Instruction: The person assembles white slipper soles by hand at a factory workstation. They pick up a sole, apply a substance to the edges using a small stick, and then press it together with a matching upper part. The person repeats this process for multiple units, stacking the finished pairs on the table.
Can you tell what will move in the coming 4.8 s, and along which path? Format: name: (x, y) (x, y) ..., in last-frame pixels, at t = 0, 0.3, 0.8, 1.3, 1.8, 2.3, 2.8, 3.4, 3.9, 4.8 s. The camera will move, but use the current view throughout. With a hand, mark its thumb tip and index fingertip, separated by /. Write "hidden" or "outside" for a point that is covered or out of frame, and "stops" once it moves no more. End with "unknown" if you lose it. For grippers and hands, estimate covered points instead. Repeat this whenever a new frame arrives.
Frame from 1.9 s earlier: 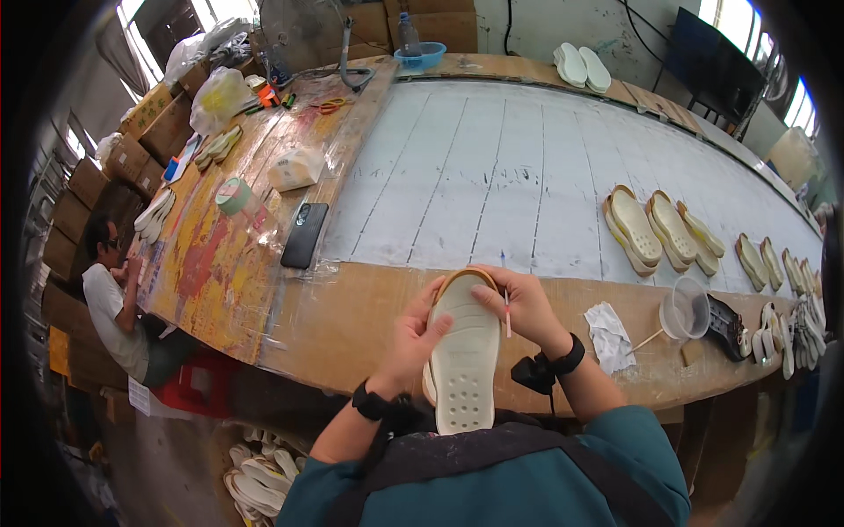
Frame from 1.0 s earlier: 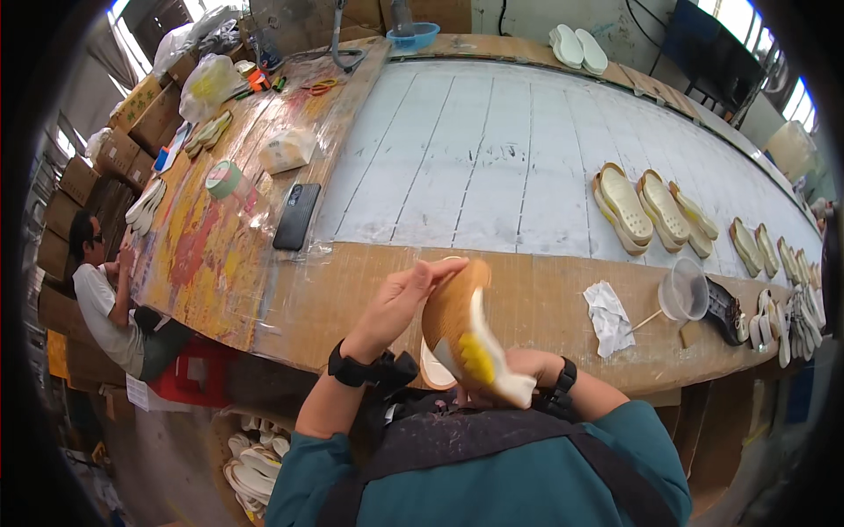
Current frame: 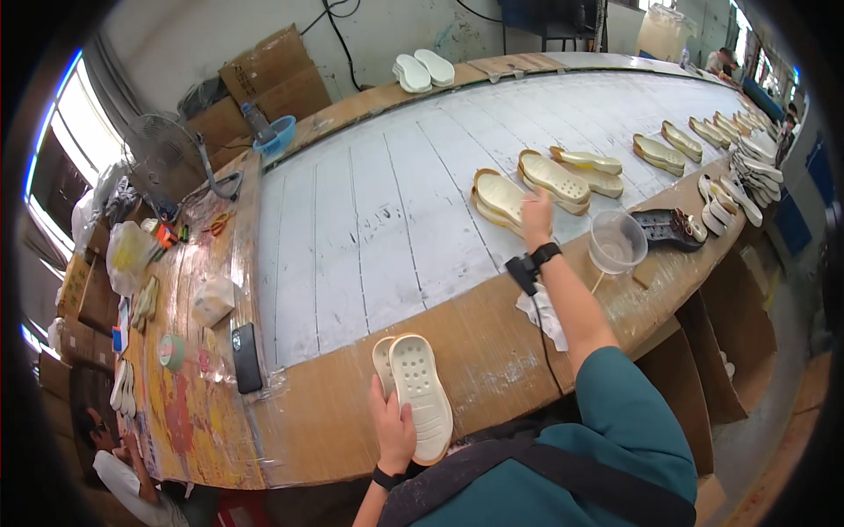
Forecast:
white sole with tan tread: (422, 398) (387, 460) (387, 460) (387, 460) (387, 460) (387, 460) hidden hidden hidden hidden
white sole with tan tread: (502, 196) (489, 193) (385, 411) (349, 405) (377, 392) (436, 404) (422, 400) (422, 458) stops
white sole with tan tread: (496, 216) (496, 216) (496, 216) (496, 216) (496, 216) (496, 216) (486, 222) (432, 415) (396, 380) (473, 419)
thin pink applicator stick: (436, 359) (442, 357) (450, 354) (455, 351) (462, 347) (470, 343) (459, 347) (448, 351) (462, 349) (498, 344)
left hand: (406, 407)/(399, 386) (397, 410)/(371, 389) (368, 374)/(332, 340) (308, 373)/(309, 347) (300, 396)/(332, 366) (437, 416)/(428, 392) (418, 415)/(393, 390) (395, 379)/(364, 342) (318, 366)/(315, 336) (458, 424)/(447, 400)
right hand: (523, 198)/(530, 191) (523, 204)/(523, 203) (419, 367)/(399, 333) (430, 387)/(413, 382) (455, 338)/(446, 324) (430, 361)/(411, 338) (508, 237)/(509, 229) (417, 361)/(396, 326) (451, 390)/(440, 399) (458, 374)/(424, 337)

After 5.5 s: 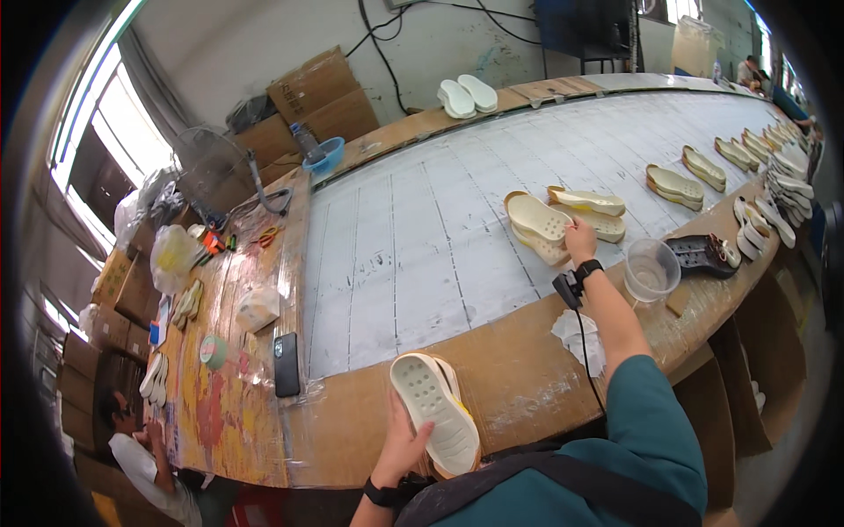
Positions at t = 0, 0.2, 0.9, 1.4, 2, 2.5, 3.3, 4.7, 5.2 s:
white sole with tan tread: hidden hidden hidden hidden hidden hidden (456, 417) (373, 451) (370, 460)
white sole with tan tread: (450, 379) hidden hidden hidden hidden hidden (446, 415) (415, 425) (417, 423)
white sole with tan tread: (434, 412) (399, 473) (399, 473) (399, 473) (399, 473) (399, 473) (429, 417) (365, 440) (347, 451)
white sole with tan tread: (539, 217) (458, 258) (421, 432) (381, 386) (455, 385) (458, 415) (411, 420) (399, 422) (381, 429)
white sole with tan tread: hidden hidden hidden hidden hidden hidden (469, 428) (358, 457) (365, 472)
thin pink applicator stick: hidden hidden (461, 356) (470, 395) (478, 432) (510, 355) hidden hidden hidden
left hand: (426, 419)/(398, 389) (397, 390)/(358, 357) (397, 399)/(392, 361) (346, 358)/(338, 338) (406, 344)/(434, 315) (469, 432)/(464, 404) (415, 434)/(422, 417) unknown
right hand: (566, 225)/(570, 225) (526, 268)/(517, 260) (428, 373)/(421, 369) (489, 395)/(472, 376) (509, 411)/(499, 418) (470, 386)/(455, 340) (442, 399)/(440, 376) (475, 346)/(438, 352) (449, 362)/(419, 361)

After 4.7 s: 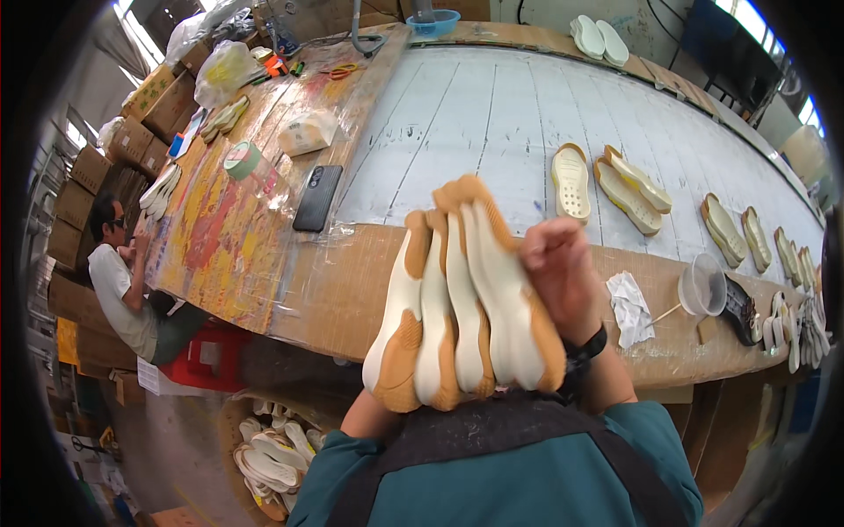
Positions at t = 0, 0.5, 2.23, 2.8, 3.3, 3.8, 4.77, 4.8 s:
white sole with tan tread: (497, 292) (439, 304) hidden hidden hidden hidden hidden hidden
white sole with tan tread: (521, 287) (500, 285) hidden hidden hidden hidden hidden hidden
white sole with tan tread: (571, 183) (571, 183) (471, 266) (486, 334) (478, 298) (484, 312) (478, 310) (475, 299)
white sole with tan tread: (397, 320) (388, 342) hidden hidden hidden hidden hidden hidden
right hand: (587, 246)/(545, 235) (553, 249)/(512, 236) (518, 307)/(505, 267) (503, 287)/(486, 266) (506, 323)/(495, 335) (550, 321)/(527, 308) (546, 316)/(527, 294) (546, 318)/(528, 297)

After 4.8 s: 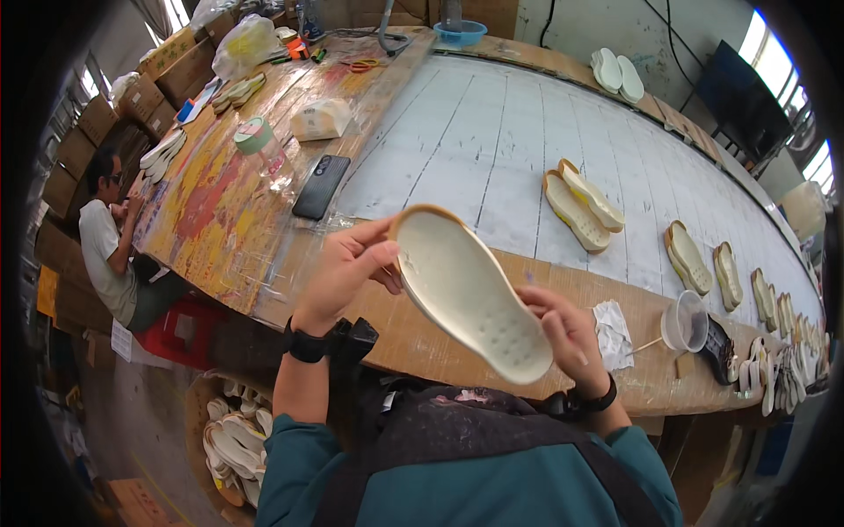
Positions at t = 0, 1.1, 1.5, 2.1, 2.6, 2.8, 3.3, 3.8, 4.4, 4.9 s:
white sole with tan tread: (470, 294) (515, 326) (597, 330) hidden hidden hidden hidden hidden hidden hidden
white sole with tan tread: (592, 194) (592, 194) (592, 194) (568, 183) (523, 223) (484, 293) (493, 334) (519, 334) (510, 351) (504, 336)
thin pink applicator stick: (530, 279) (590, 329) hidden hidden hidden (547, 321) (564, 281) (556, 292) (545, 306) (529, 294)
left hand: (399, 246)/(414, 222) (482, 345)/(488, 327) (479, 306)/(490, 280) (460, 321)/(470, 302) (473, 268)/(459, 242) (486, 261)/(463, 219) (475, 257)/(488, 248) (503, 252)/(527, 261) (476, 351)/(488, 334) (482, 339)/(485, 313)
right hand: (538, 316)/(522, 295) (551, 296)/(546, 261) (651, 320)/(649, 308) (616, 208)/(613, 206) (573, 259)/(569, 240) (539, 320)/(536, 290) (541, 273)/(520, 255) (509, 360)/(497, 366) (513, 329)/(507, 290) (504, 283)/(501, 257)

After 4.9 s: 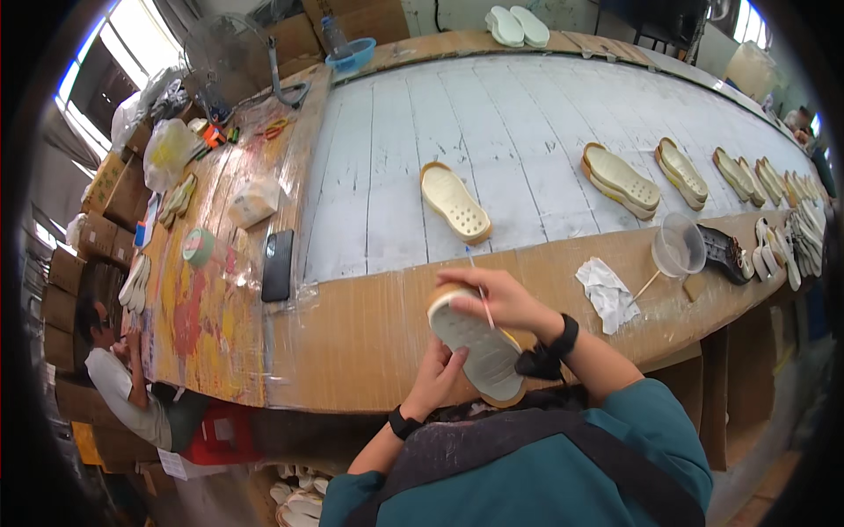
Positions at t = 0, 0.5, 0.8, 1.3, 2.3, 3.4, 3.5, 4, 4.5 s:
white sole with tan tread: (476, 343) (444, 292) stops
white sole with tan tread: (455, 203) (426, 229) (458, 342) (444, 333) (479, 341) (477, 371) stops
white sole with tan tread: (621, 177) (621, 177) (621, 177) (621, 177) (621, 177) (583, 165) (581, 160) (466, 278) (477, 355)
thin pink applicator stick: (483, 295) hidden hidden hidden (507, 303) hidden hidden (556, 321) (548, 279)
left hand: (461, 349)/(456, 324) (401, 297)/(380, 280) (439, 296)/(421, 260) (392, 283)/(388, 253) (468, 346)/(468, 331) (451, 316)/(434, 287) (465, 304)/(448, 270) (431, 270)/(400, 227) (441, 281)/(457, 270)
right hand: (453, 295)/(443, 270) (471, 256)/(460, 241) (471, 296)/(461, 279) (472, 331)/(455, 310) (471, 326)/(458, 290) (626, 183)/(635, 177) (624, 183)/(631, 176) (523, 320)/(512, 273) (501, 278)/(475, 261)

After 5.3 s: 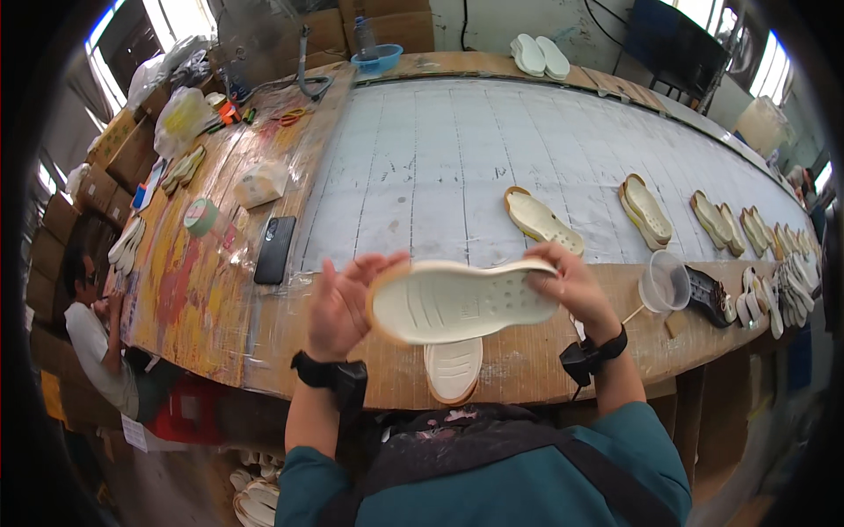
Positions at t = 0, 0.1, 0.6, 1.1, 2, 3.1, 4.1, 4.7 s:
white sole with tan tread: (430, 295) (430, 295) hidden hidden hidden hidden (476, 359) (479, 339)
white sole with tan tread: (452, 369) (452, 369) (452, 369) (452, 369) hidden hidden (472, 350) (455, 337)
white sole with tan tread: (462, 302) (487, 308) (473, 340) (444, 333) (448, 271) (448, 271) (464, 343) (429, 332)
white sole with tan tread: (542, 220) (542, 220) (542, 220) (522, 222) (463, 364) (509, 337) (440, 333) (387, 339)
thin pink applicator stick: (568, 262) (573, 258) (522, 306) (517, 299) (510, 287) (551, 291) hidden (499, 308)
left hand: (341, 265)/(392, 256) (406, 316)/(428, 289) (451, 355)/(454, 339) (433, 340)/(407, 312) (412, 316)/(425, 276) (484, 382)/(486, 339) (424, 333)/(430, 319) (360, 343)/(397, 311)
right hand: (525, 281)/(521, 267) (528, 268)/(534, 239) (487, 291)/(482, 257) (540, 235)/(540, 227) (472, 298)/(459, 276) (509, 306)/(517, 263) (466, 319)/(463, 302) (466, 300)/(456, 262)

